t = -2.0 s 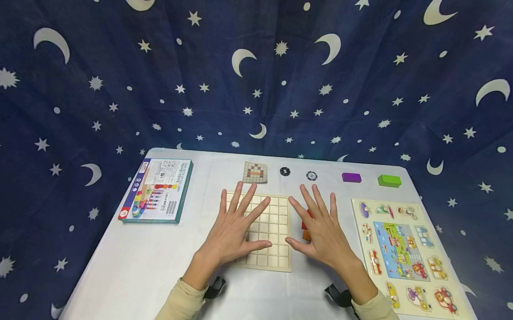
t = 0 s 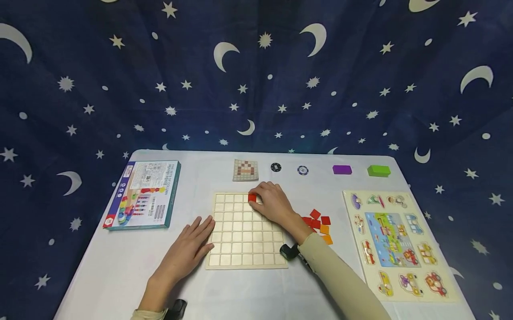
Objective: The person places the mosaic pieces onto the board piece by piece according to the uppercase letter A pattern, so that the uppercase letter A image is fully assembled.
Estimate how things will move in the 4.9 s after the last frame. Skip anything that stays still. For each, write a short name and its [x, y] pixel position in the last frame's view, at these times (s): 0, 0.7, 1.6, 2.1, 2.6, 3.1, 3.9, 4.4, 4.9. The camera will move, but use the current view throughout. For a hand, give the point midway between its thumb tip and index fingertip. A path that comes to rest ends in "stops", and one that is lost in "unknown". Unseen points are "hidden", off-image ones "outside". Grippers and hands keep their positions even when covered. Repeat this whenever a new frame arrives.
red square tile: [315, 214] [315, 214] [317, 213] [313, 210] [314, 210] [267, 204] [256, 205] stops
right hand: [251, 199] [251, 197] [317, 211] [311, 207] [313, 210] [267, 204] [264, 206] [304, 218] [308, 220]

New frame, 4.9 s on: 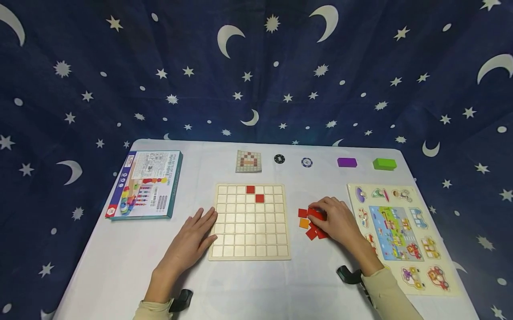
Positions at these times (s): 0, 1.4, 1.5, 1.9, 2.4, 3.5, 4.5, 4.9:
red square tile: [313, 212] [269, 207] stops
red square tile: [329, 213] [329, 213] [329, 213] [329, 213] [330, 213] [291, 214] [270, 217] [270, 217]
right hand: [312, 213] [269, 209] [272, 208] [311, 210] [335, 216] [293, 217] [287, 216] [318, 214]

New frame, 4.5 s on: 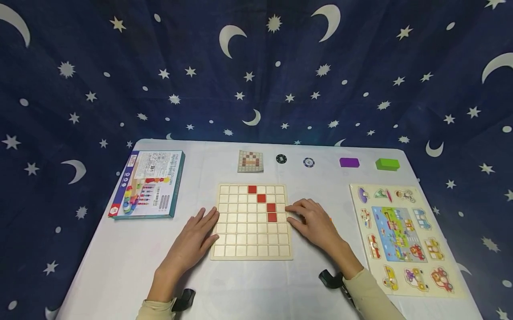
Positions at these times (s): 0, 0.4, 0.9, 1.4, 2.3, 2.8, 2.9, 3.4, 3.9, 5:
red square tile: hidden [319, 215] [320, 213] [304, 215] [273, 227] stops
red square tile: [304, 213] [304, 213] [304, 213] [304, 213] [304, 213] [304, 213] [304, 213] [303, 210] [303, 210] [243, 198]
right hand: [289, 216] [320, 214] [323, 215] [304, 217] [273, 229] [303, 215] [305, 214] [304, 213] [303, 211] [243, 198]

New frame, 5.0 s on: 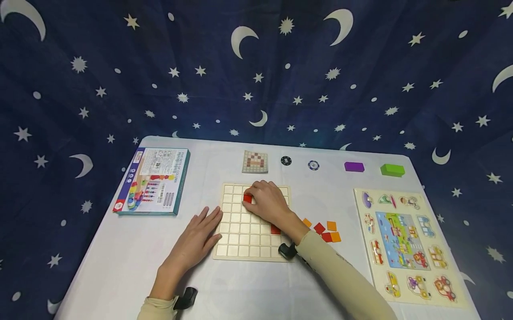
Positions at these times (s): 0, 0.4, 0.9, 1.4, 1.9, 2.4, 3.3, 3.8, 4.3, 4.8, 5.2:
red square tile: [319, 228] [319, 228] [319, 228] [319, 227] [321, 227] [321, 223] [240, 209] [236, 207] stops
right hand: [247, 199] [245, 198] [269, 203] [318, 223] [323, 229] [322, 223] [239, 209] [233, 208] [255, 215] [312, 238] [318, 239]

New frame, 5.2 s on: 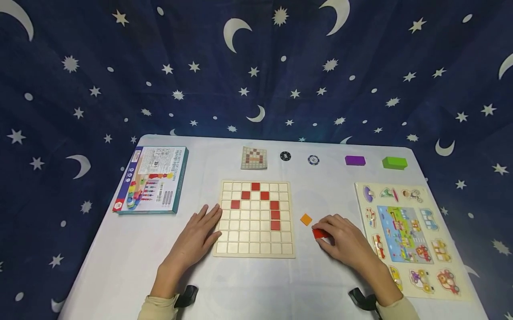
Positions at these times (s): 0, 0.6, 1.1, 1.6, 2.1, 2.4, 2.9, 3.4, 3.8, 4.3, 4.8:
red square tile: [318, 233] [280, 220] [238, 215] [234, 215] stops
red square tile: [327, 233] [327, 233] [327, 233] [327, 233] [327, 233] [327, 232] [327, 231] [298, 225] [247, 222] [234, 225] [234, 224]
right hand: [318, 235] [280, 222] [238, 216] [233, 215] [268, 222] [313, 233] [329, 233] [298, 227] [247, 224] [235, 227] [293, 216]

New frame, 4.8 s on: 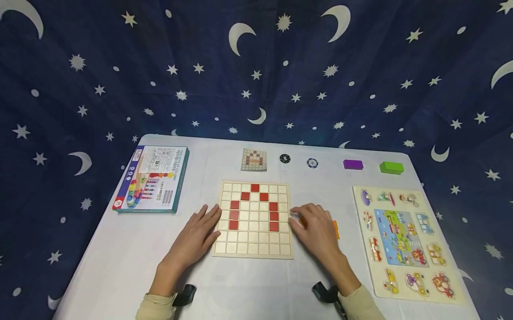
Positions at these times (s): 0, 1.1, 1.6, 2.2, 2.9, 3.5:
orange square tile: [335, 225] [322, 219] [259, 215] [244, 215] stops
orange square tile: [305, 221] [305, 221] [305, 221] [305, 221] [306, 220] [294, 214]
right hand: [292, 217] [322, 219] [259, 216] [248, 214] [307, 221] [294, 217]

